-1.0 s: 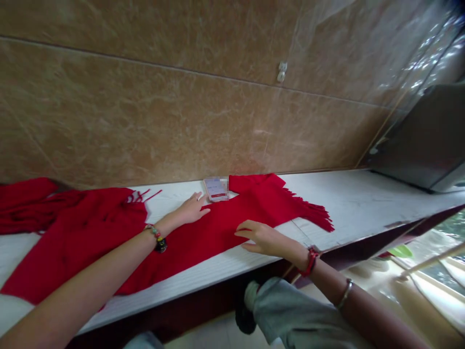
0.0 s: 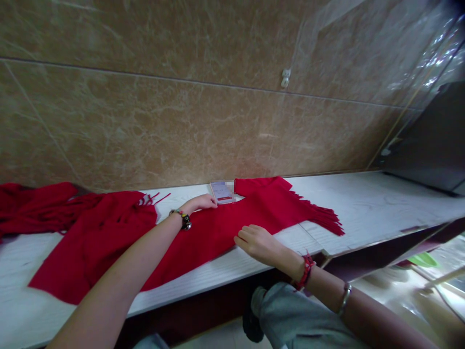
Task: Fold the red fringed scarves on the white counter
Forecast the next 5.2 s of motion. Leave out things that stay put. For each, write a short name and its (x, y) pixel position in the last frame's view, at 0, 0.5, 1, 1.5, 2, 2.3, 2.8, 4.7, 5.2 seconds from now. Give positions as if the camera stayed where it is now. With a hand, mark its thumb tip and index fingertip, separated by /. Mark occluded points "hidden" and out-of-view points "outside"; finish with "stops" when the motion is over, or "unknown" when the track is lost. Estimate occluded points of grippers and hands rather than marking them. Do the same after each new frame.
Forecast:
long red fringed scarf: (207, 233) (214, 215) (259, 207) (267, 212) (265, 215) (264, 222) (264, 222) (197, 233) (193, 234)
left hand: (215, 209)/(216, 211) (226, 181)/(227, 182) (271, 171)/(274, 173) (283, 181)/(280, 180) (276, 181)/(276, 182) (276, 206)/(275, 192) (194, 209)/(193, 203) unknown
right hand: (239, 241)/(239, 245) (261, 215)/(258, 218) (315, 198)/(311, 202) (316, 208)/(315, 212) (315, 209)/(310, 211) (291, 206)/(283, 197) (266, 211)/(264, 198) (217, 226)/(212, 217) (211, 223)/(214, 224)

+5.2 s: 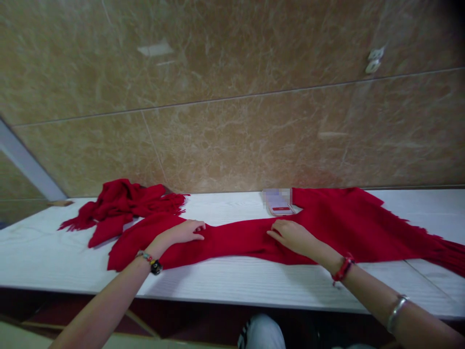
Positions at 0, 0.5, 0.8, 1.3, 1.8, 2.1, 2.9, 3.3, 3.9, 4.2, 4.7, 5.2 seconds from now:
long red fringed scarf: (251, 238) (248, 236) (252, 231) (247, 229) (252, 233) (263, 232) (279, 224) (281, 226) (279, 222) (283, 223) (286, 223) (290, 224)
left hand: (204, 235)/(204, 232) (203, 209)/(205, 209) (178, 229)/(183, 221) (182, 226)/(186, 224) (178, 221)/(183, 217) (208, 232)/(215, 226) (263, 224)/(269, 227) (266, 224)/(272, 225) (276, 233)/(289, 227) (272, 227)/(286, 223) (283, 241)/(289, 239) (278, 236)/(284, 233)
right hand: (268, 231)/(271, 233) (247, 214)/(247, 216) (259, 206)/(258, 208) (231, 235)/(225, 227) (275, 225)/(262, 213) (325, 245)/(307, 231) (323, 248)/(316, 245) (327, 247)/(319, 247) (329, 240)/(321, 239) stops

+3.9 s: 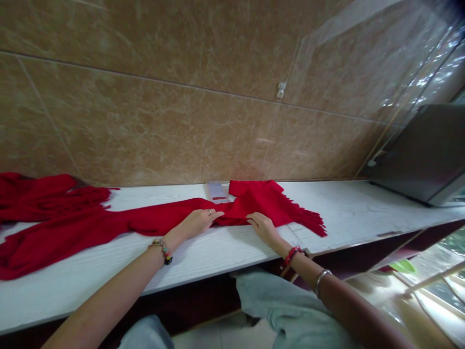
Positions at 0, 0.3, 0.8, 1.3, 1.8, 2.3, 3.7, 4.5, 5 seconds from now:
left hand: (211, 220)/(223, 214) (209, 215)/(220, 211) (216, 226)/(222, 223) (213, 222)/(218, 220) (211, 221)/(217, 220) (231, 222)/(231, 211) (229, 211)/(230, 212) (226, 211)/(230, 210) (224, 210)/(229, 210)
right hand: (248, 219)/(244, 220) (248, 218)/(244, 218) (249, 218)/(245, 216) (248, 219)/(243, 218) (248, 218)/(244, 217) (245, 212)/(241, 212) (247, 207)/(244, 207) (248, 207)/(247, 209) (250, 207)/(249, 210)

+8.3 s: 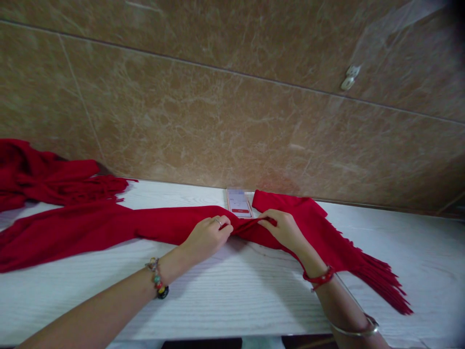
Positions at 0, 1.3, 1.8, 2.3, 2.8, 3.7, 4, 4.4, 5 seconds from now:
long red fringed scarf: (229, 224) (232, 225) (232, 225) (232, 225) (229, 224) (232, 243) (233, 242) (237, 249) (233, 239)
left hand: (229, 235)/(229, 233) (230, 235)/(229, 234) (225, 226)/(226, 230) (225, 228)/(228, 232) (215, 226)/(223, 228) (233, 230)/(230, 224) (233, 213)/(235, 214) (246, 239)/(249, 231) (232, 241)/(240, 230)
right hand: (260, 220)/(256, 222) (247, 228)/(245, 229) (246, 227)/(245, 229) (246, 228)/(242, 229) (250, 226)/(246, 227) (251, 273)/(250, 278) (248, 273)/(247, 276) (247, 273)/(241, 272) (266, 272)/(262, 248)

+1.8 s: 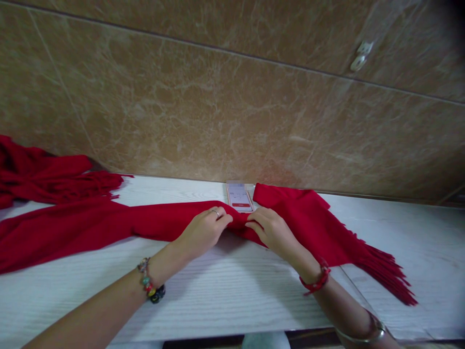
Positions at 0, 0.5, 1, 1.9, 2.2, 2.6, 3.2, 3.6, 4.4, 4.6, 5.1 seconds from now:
long red fringed scarf: (232, 220) (233, 220) (230, 219) (233, 238) (234, 237) (238, 245) (234, 235) stops
left hand: (226, 221)/(227, 225) (225, 224)/(229, 227) (215, 222)/(224, 223) (234, 224)/(231, 219) (233, 207)/(235, 209) (247, 234)/(250, 226) (232, 236)/(241, 224) (240, 261)/(243, 233) unknown
right hand: (248, 222)/(246, 224) (247, 223)/(243, 224) (252, 220)/(247, 222) (253, 268)/(252, 273) (250, 268)/(249, 271) (249, 269)/(242, 268) (268, 267)/(264, 243) (251, 229)/(255, 211) (293, 214)/(290, 202) (305, 212)/(301, 201) (301, 224)/(295, 207)

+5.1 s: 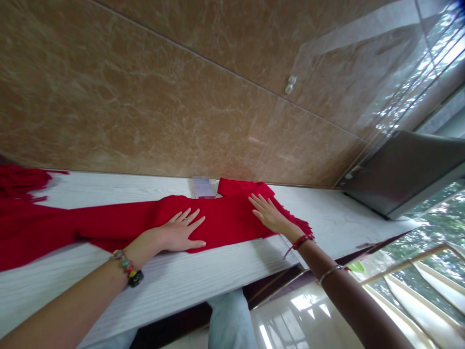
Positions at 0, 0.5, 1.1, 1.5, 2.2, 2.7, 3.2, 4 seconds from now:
long red fringed scarf: (203, 223) (203, 223) (203, 223) (175, 226) (182, 215) (179, 214) (183, 217) (184, 217)
left hand: (205, 246)/(204, 219) (205, 246)/(205, 219) (156, 228)/(162, 203) (62, 234)/(92, 218) (150, 235)/(171, 218) (155, 219)/(164, 213) (161, 236)/(168, 222) (163, 234)/(166, 227)
right hand: (255, 210)/(251, 197) (251, 213)/(248, 200) (213, 234)/(206, 220) (199, 251)/(189, 236) (203, 226)/(193, 219) (201, 233)/(187, 222) (204, 224)/(195, 225) (204, 227)/(200, 228)

